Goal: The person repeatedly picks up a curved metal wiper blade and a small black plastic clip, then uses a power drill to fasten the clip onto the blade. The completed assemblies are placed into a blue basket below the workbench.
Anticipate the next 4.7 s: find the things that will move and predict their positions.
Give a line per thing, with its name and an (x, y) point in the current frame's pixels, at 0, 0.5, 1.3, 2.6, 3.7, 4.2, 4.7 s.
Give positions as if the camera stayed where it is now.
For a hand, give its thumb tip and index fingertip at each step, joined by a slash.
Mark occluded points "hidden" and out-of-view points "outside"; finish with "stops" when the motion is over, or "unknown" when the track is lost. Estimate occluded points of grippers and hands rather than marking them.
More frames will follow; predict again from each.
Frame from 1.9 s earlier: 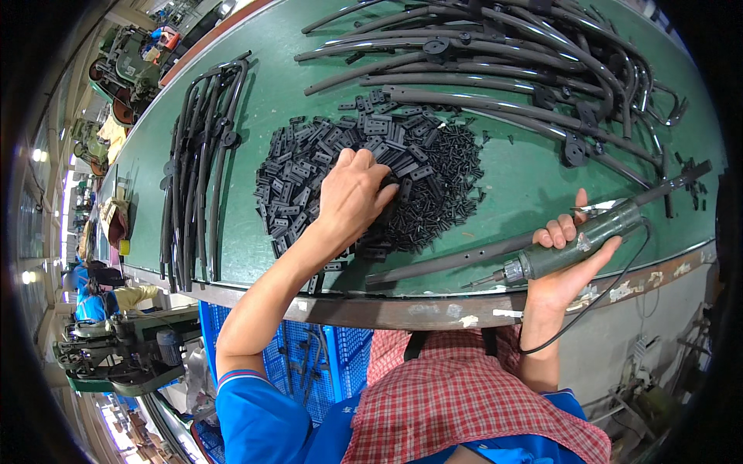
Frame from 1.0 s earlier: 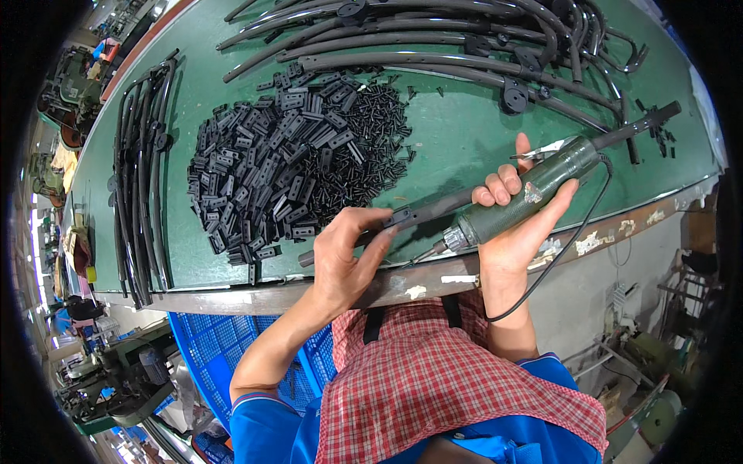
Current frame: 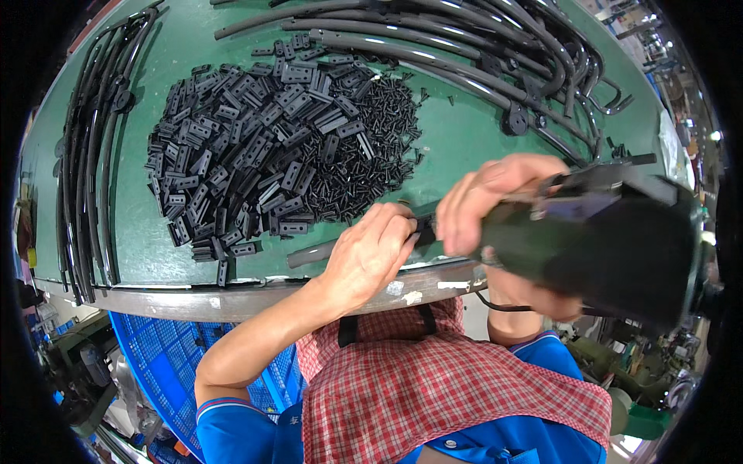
green electric screwdriver: (575, 244) (508, 204) (573, 223) (548, 254) (535, 218) (526, 216) (557, 234)
curved dark metal tube: (434, 216) (460, 209) (460, 209) (441, 217) (90, 140) (98, 117) (98, 117)
curved dark metal tube: (476, 74) (476, 74) (476, 74) (476, 74) (476, 74) (525, 104) (549, 161)
curved metal tube with round hinge: (506, 107) (506, 107) (506, 107) (506, 107) (506, 107) (506, 107) (513, 123)
left hand: (409, 243)/(409, 226) (364, 214)/(370, 185) (390, 205)/(395, 196) (399, 246)/(400, 219) (87, 201)/(79, 193) (424, 80)/(430, 63) (415, 195)/(431, 171)
right hand: (592, 333)/(498, 132) (550, 189)/(489, 159) (631, 268)/(604, 146) (570, 358)/(518, 143) (561, 211)/(531, 187) (552, 210)/(523, 186) (577, 244)/(557, 206)

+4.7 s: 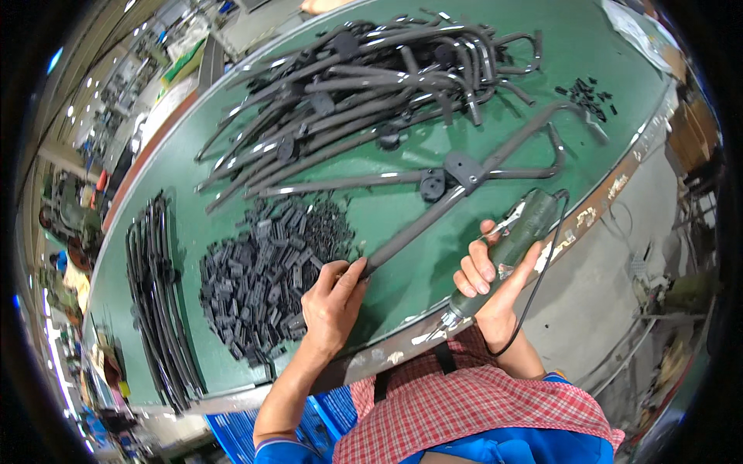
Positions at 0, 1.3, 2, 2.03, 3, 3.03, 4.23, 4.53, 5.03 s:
green electric screwdriver: (507, 249) (435, 262) (428, 238) (426, 240) (449, 237) (443, 240) (412, 264) (314, 315) (372, 263)
curved dark metal tube: (459, 191) (378, 220) (378, 220) (378, 220) (378, 220) (378, 220) (380, 271) (370, 288) (380, 273)
left hand: (361, 284)/(360, 263) (352, 276)/(344, 271) (349, 272)/(354, 268) (349, 273)/(356, 267) (330, 304)/(328, 294) (322, 304)/(321, 296) (356, 327)/(345, 312) stops
right hand: (543, 242)/(488, 227) (462, 233)/(406, 229) (508, 248)/(419, 149) (511, 260)/(421, 150) (501, 205)/(433, 183) (492, 205)/(425, 189) (480, 249)/(383, 191) (341, 370)/(290, 243) (431, 266)/(331, 196)

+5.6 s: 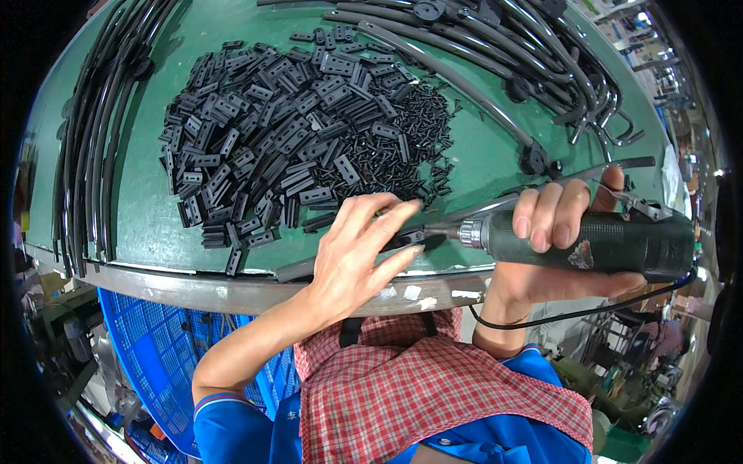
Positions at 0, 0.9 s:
green electric screwdriver: (577, 241) (573, 261)
curved dark metal tube: (493, 206) (479, 212)
left hand: (409, 250)/(410, 209) (396, 253)/(395, 229)
right hand: (640, 299)/(613, 151) (632, 336)/(592, 145)

